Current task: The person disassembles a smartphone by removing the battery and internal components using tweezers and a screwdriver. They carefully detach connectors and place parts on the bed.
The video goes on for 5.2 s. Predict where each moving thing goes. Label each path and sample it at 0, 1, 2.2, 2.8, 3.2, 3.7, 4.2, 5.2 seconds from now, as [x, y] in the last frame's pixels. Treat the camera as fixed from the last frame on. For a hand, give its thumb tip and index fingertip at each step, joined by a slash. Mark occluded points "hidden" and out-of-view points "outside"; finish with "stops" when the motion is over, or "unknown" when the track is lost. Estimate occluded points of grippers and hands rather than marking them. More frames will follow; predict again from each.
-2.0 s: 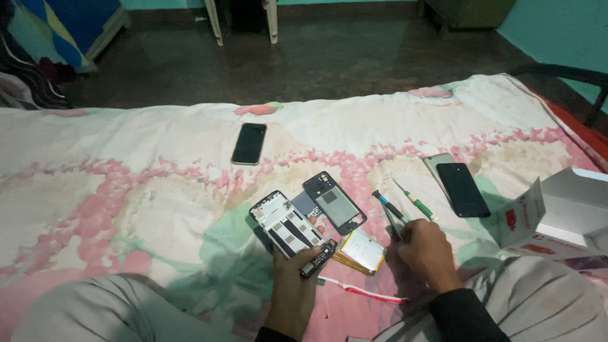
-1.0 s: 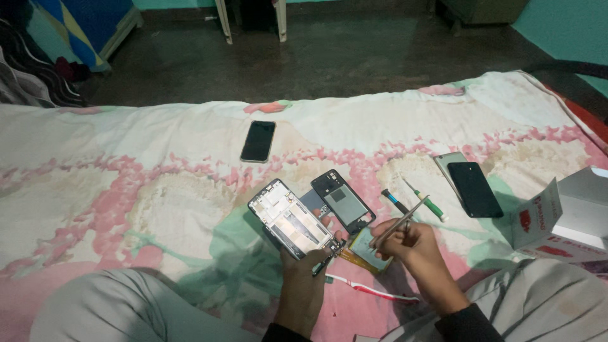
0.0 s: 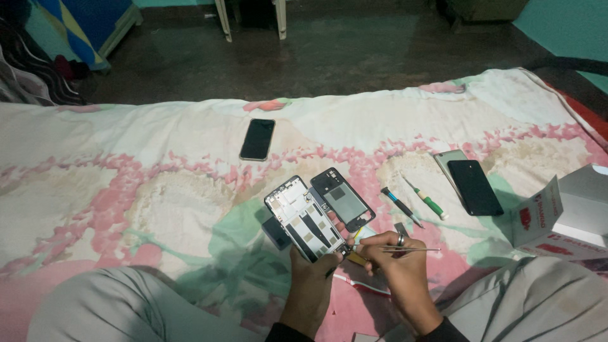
opened smartphone chassis: [306, 222] [310, 226] [280, 230] [284, 228] [290, 223] [284, 221] stops
metal tweezers: [396, 250] [387, 252] [333, 277] [365, 240] [367, 234] [387, 223] [369, 234] [364, 239]
left hand: [340, 253]/[330, 222] [333, 256]/[326, 230] [269, 228]/[285, 213] [283, 230]/[294, 213] [318, 245]/[313, 224] [307, 236]/[307, 206] [307, 231]/[304, 205] [312, 236]/[308, 205]
right hand: [365, 250]/[362, 245] [359, 258]/[357, 259] [335, 315]/[348, 300] [357, 247]/[355, 261] [364, 237]/[367, 230] [386, 214]/[375, 219] [367, 231]/[356, 233] [358, 235]/[343, 240]

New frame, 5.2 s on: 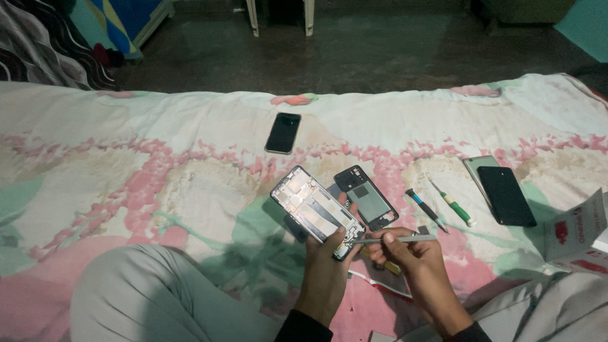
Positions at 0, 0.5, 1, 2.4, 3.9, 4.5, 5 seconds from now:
opened smartphone chassis: [316, 212] [319, 212] [322, 211] [327, 212] [304, 223] [327, 235] [347, 229]
metal tweezers: [394, 239] [393, 238] [394, 237] [391, 242] [405, 237] [397, 243] [423, 225]
left hand: [343, 232]/[339, 201] [346, 232]/[341, 200] [347, 231]/[344, 201] [354, 234]/[346, 204] [326, 238]/[325, 219] [336, 248]/[336, 237] [339, 226]/[358, 222]
right hand: [388, 235]/[372, 239] [390, 234]/[375, 238] [391, 233]/[377, 240] [384, 238]/[375, 240] [395, 237]/[390, 238] [387, 244]/[386, 247] [413, 221]/[410, 219]

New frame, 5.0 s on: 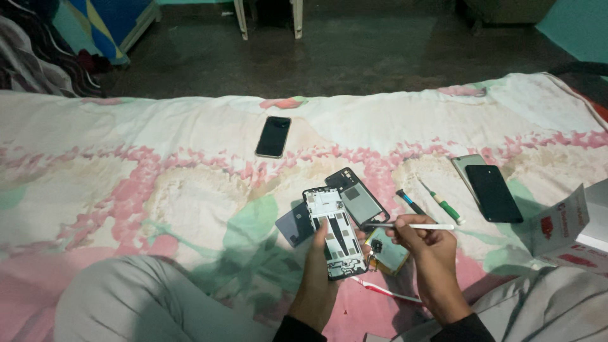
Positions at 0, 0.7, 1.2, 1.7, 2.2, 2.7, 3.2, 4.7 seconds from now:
opened smartphone chassis: [334, 233] [350, 249] [354, 254] [354, 254] [356, 250] [354, 246] [352, 245] [365, 253]
left hand: [327, 231]/[346, 225] [326, 223]/[361, 232] [353, 238]/[362, 238] [356, 239]/[362, 240] [357, 243]/[359, 238] [355, 244]/[356, 240] [353, 244]/[354, 238] [369, 258]/[369, 255]
right hand: [400, 223]/[397, 221] [402, 224]/[407, 209] [404, 229]/[415, 206] [402, 230]/[420, 206] [399, 229]/[413, 215] [401, 227]/[414, 221] [396, 227]/[403, 222] [392, 231]/[399, 233]

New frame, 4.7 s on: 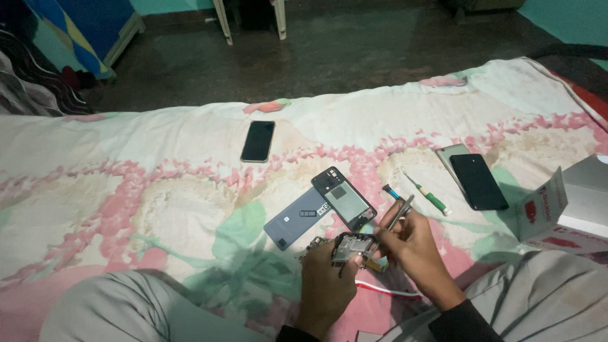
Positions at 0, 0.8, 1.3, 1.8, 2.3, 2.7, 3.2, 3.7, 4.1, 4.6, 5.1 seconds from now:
opened smartphone chassis: [351, 252] [338, 260] [334, 253] [340, 255] [335, 252] [343, 255] [346, 258] [330, 278] [351, 292] [321, 317] [320, 306]
metal tweezers: [390, 226] [396, 224] [390, 229] [390, 225] [383, 237] [385, 227] [386, 221] [395, 218] [386, 231] [394, 223] [222, 338]
left hand: [354, 257]/[355, 254] [346, 246]/[345, 243] [341, 248]/[341, 243] [344, 251]/[342, 248] [340, 251]/[336, 251] [347, 258]/[341, 255] [351, 260]/[341, 256] [326, 244]/[324, 241] [338, 253]/[331, 253] [298, 281]/[295, 280] [249, 312]/[250, 309]
right hand: [377, 228]/[384, 229] [382, 224]/[389, 225] [373, 231]/[379, 232] [368, 233]/[375, 236] [361, 244]/[368, 248] [368, 235]/[374, 237] [373, 235]/[376, 233] [379, 232]/[382, 224] [374, 235]/[376, 240] [391, 232]/[389, 226] [296, 291]/[297, 282]

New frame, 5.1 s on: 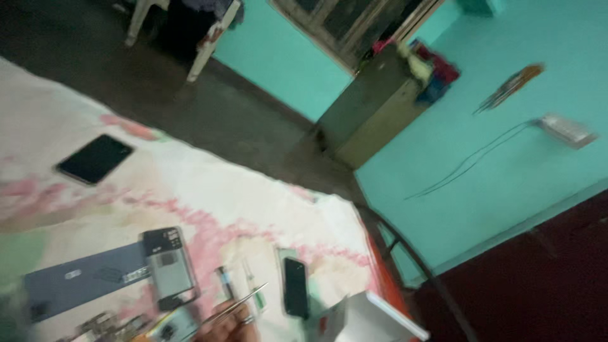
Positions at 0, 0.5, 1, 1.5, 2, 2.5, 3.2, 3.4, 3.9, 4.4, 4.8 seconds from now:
opened smartphone chassis: [329, 290] [328, 282] [347, 278] [344, 276] [335, 273] [335, 270] [340, 269] stops
metal tweezers: [234, 305] [394, 228] [405, 225] [394, 233] [387, 239] [386, 241] [389, 235] [387, 234] stops
left hand: [260, 287]/[260, 284] [328, 268]/[325, 260] [354, 261]/[351, 249] [350, 259]/[349, 255] [342, 255]/[341, 257] [341, 257]/[341, 255] [348, 264]/[344, 261] [349, 265]/[348, 263] [353, 270]/[351, 262] [355, 272]/[351, 264] [354, 274]/[345, 263]
right hand: [308, 273]/[309, 265] [366, 247]/[373, 240] [378, 240]/[381, 238] [367, 240]/[373, 241] [357, 246]/[364, 248] [356, 248]/[363, 252] [360, 252]/[366, 255] [359, 254]/[365, 252] [361, 252]/[371, 234] [361, 253]/[366, 233] [361, 254]/[366, 234]

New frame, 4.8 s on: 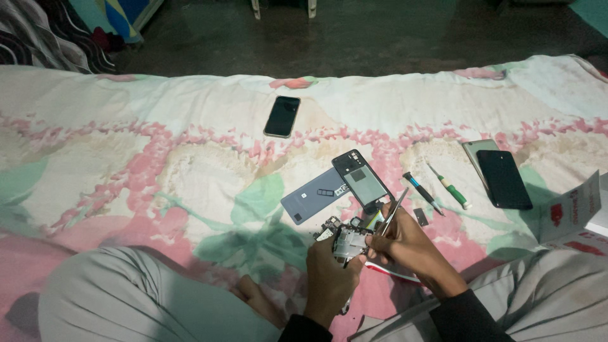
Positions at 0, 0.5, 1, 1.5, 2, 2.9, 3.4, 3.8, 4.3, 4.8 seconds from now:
opened smartphone chassis: [351, 254] [348, 255] [347, 256] [349, 261] [348, 263] [347, 264] [344, 264] [342, 263] [341, 263] [339, 260]
metal tweezers: [391, 214] [391, 214] [391, 212] [391, 216] [390, 217] [389, 218] [388, 221] [387, 220] [390, 219] [377, 219]
left hand: [362, 257]/[352, 247] [361, 254]/[352, 246] [361, 254]/[350, 245] [362, 256]/[358, 247] [362, 256]/[354, 246] [362, 254]/[357, 250] [362, 250]/[357, 246] [359, 249]/[352, 243] [355, 247]/[351, 240] [346, 244]/[342, 233]
right hand: [368, 238]/[372, 217] [365, 237]/[371, 220] [365, 238]/[374, 224] [367, 239]/[374, 225] [369, 240]/[373, 222] [369, 238]/[374, 221] [368, 234]/[374, 223] [369, 232]/[370, 233] [376, 219]/[373, 230] [371, 223]/[363, 222]

